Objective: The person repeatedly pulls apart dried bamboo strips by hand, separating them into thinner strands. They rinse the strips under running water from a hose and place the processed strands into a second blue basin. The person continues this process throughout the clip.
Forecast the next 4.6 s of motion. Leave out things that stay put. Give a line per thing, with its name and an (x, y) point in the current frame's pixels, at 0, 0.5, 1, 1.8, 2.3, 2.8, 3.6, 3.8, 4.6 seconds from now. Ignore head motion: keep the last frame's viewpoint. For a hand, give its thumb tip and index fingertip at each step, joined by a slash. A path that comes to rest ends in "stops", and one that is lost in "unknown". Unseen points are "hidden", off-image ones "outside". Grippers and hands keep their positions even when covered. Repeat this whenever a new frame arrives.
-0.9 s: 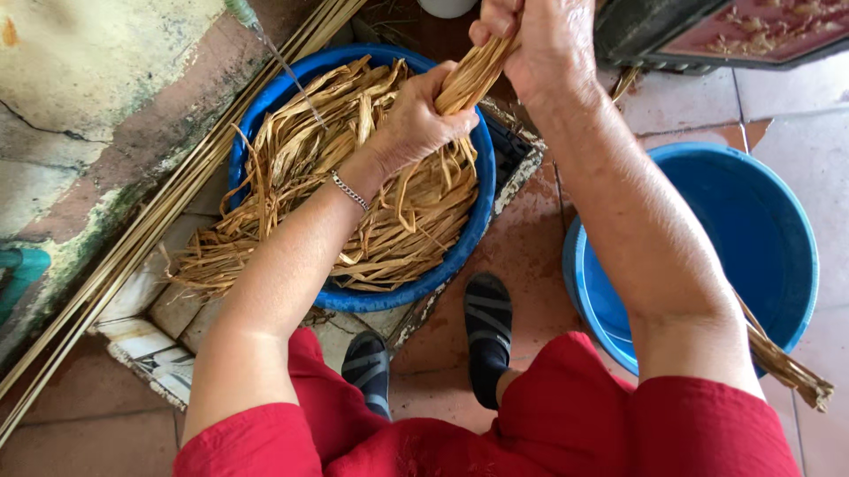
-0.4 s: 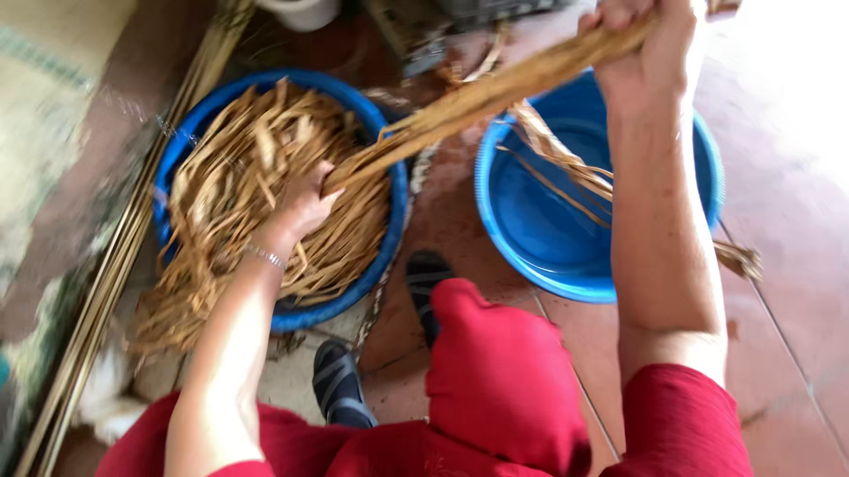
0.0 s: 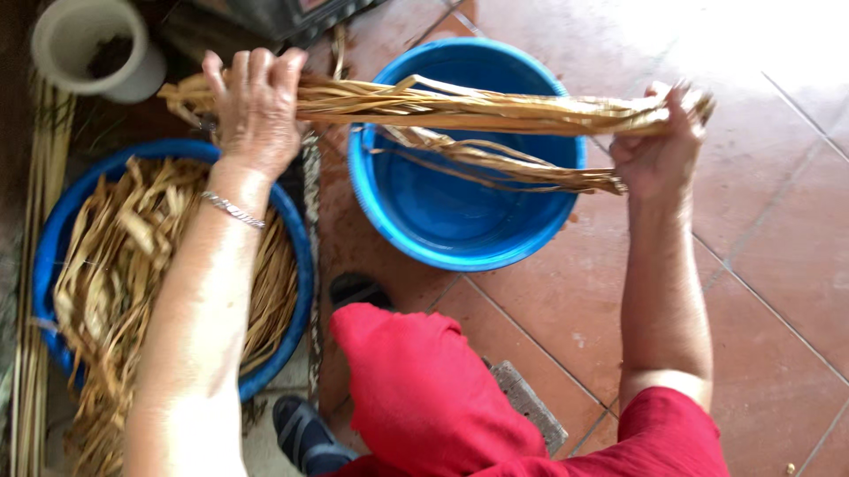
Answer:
long bundle of dried bamboo strips: (451, 106) (484, 132) (481, 110) (448, 77) stops
large pile of dried bamboo strips: (143, 265) (143, 265) (143, 265) (143, 265) (140, 256) (110, 260) (150, 267) (137, 264) (137, 264)
single thin bamboo strip: hidden hidden hidden hidden hidden hidden hidden (245, 276) (239, 176)
left hand: (293, 126)/(295, 82) (271, 237)/(258, 217) (184, 315)/(181, 312) (290, 308)/(261, 256) (275, 282)/(264, 253) (239, 278)/(228, 266) (288, 296)/(287, 290) (258, 280)/(262, 284) (244, 194)/(240, 192)
right hand: (677, 89)/(652, 97) (656, 143)/(640, 148) (579, 82)/(587, 83) (309, 240)/(252, 236) (279, 234)/(249, 243) (229, 214)/(211, 213) (295, 256)/(265, 251) (260, 252)/(245, 244) (241, 133)/(238, 146)

